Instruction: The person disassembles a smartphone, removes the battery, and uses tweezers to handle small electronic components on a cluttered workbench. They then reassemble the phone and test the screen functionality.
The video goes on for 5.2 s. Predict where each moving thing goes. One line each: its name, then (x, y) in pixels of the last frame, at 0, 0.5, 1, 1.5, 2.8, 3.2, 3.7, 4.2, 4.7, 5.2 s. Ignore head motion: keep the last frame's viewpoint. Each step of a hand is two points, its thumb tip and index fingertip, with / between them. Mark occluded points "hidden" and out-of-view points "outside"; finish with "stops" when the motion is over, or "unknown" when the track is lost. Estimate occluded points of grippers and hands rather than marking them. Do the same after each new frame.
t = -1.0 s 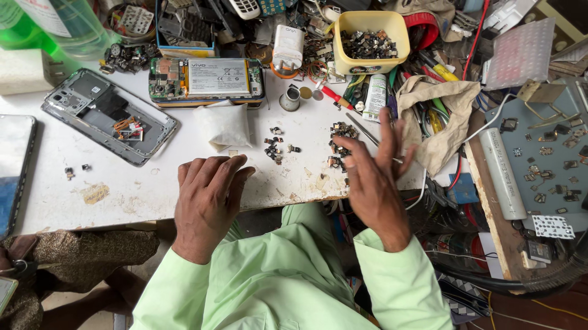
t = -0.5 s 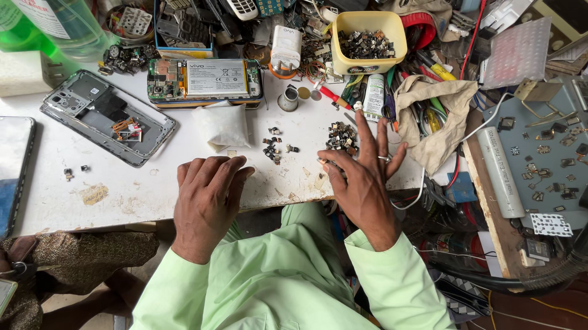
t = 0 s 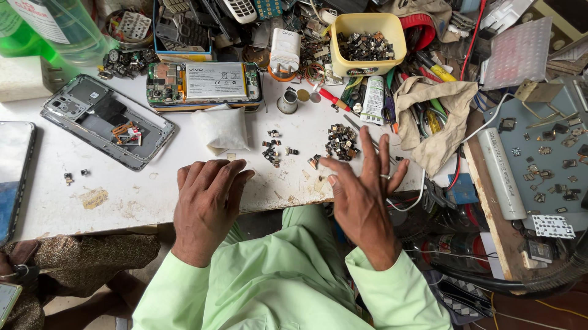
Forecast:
small black and copper component: (314, 162) (280, 159) (275, 162) (275, 162) (275, 162) (275, 162) (275, 162) hidden hidden hidden
small black and silver component: hidden hidden (332, 165) (310, 153) (309, 148) (294, 141) (284, 145) (290, 152) stops
right hand: (335, 180)/(322, 161) (323, 188)/(287, 158) (338, 175)/(340, 166) (316, 154)/(318, 156) (320, 160)/(319, 147) (303, 150)/(304, 147) (291, 148)/(292, 144) (359, 171)/(358, 146) (324, 167)/(322, 138) (315, 173)/(319, 139)

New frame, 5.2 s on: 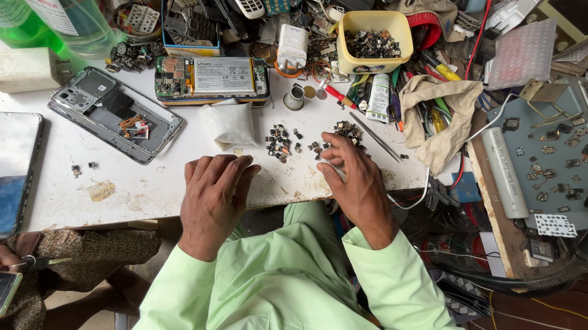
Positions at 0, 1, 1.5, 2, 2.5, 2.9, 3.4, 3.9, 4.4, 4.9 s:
right hand: (322, 168)/(326, 134) (360, 155)/(347, 128) (360, 156)/(338, 131) (366, 164)/(341, 139) (343, 164)/(339, 148) (322, 154)/(322, 150) (320, 162)/(320, 149) (312, 145)/(314, 146) (354, 158)/(337, 136) (341, 158)/(321, 140)

